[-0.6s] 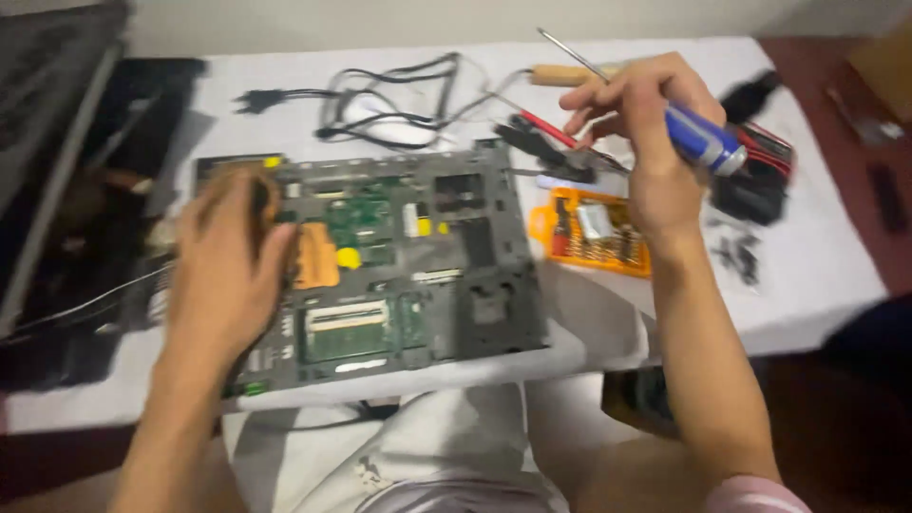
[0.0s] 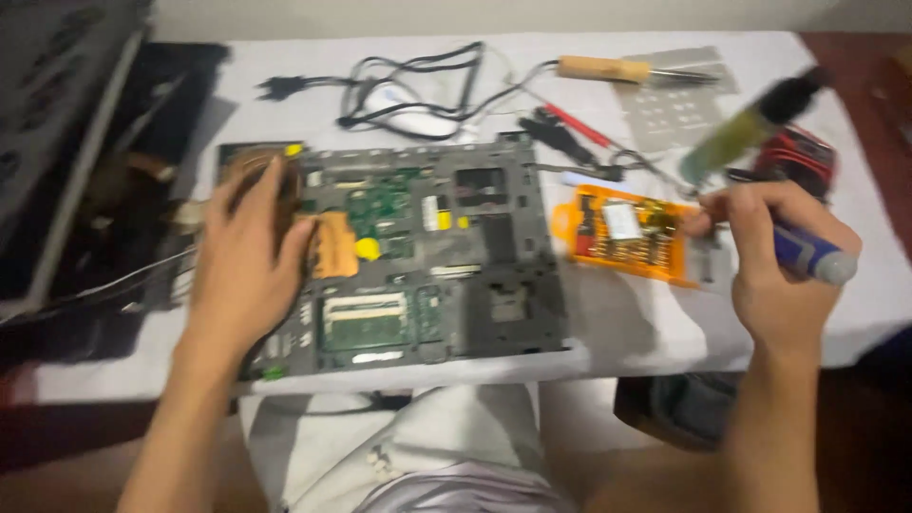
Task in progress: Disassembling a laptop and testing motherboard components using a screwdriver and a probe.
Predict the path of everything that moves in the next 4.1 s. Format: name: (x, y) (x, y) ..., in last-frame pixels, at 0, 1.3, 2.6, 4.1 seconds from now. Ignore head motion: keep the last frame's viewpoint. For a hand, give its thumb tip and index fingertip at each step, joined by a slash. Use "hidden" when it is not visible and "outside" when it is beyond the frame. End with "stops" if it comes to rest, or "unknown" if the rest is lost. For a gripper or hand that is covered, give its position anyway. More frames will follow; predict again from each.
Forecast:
blue-handled screwdriver: (795, 248) (661, 254) (785, 226) (650, 230)
left hand: (296, 219)/(276, 165) (306, 261)/(332, 248) (354, 291)/(348, 241) (349, 282)/(347, 239)
right hand: (740, 183)/(710, 208) (627, 206)/(613, 220) (719, 207)/(697, 207) (615, 230)/(631, 260)

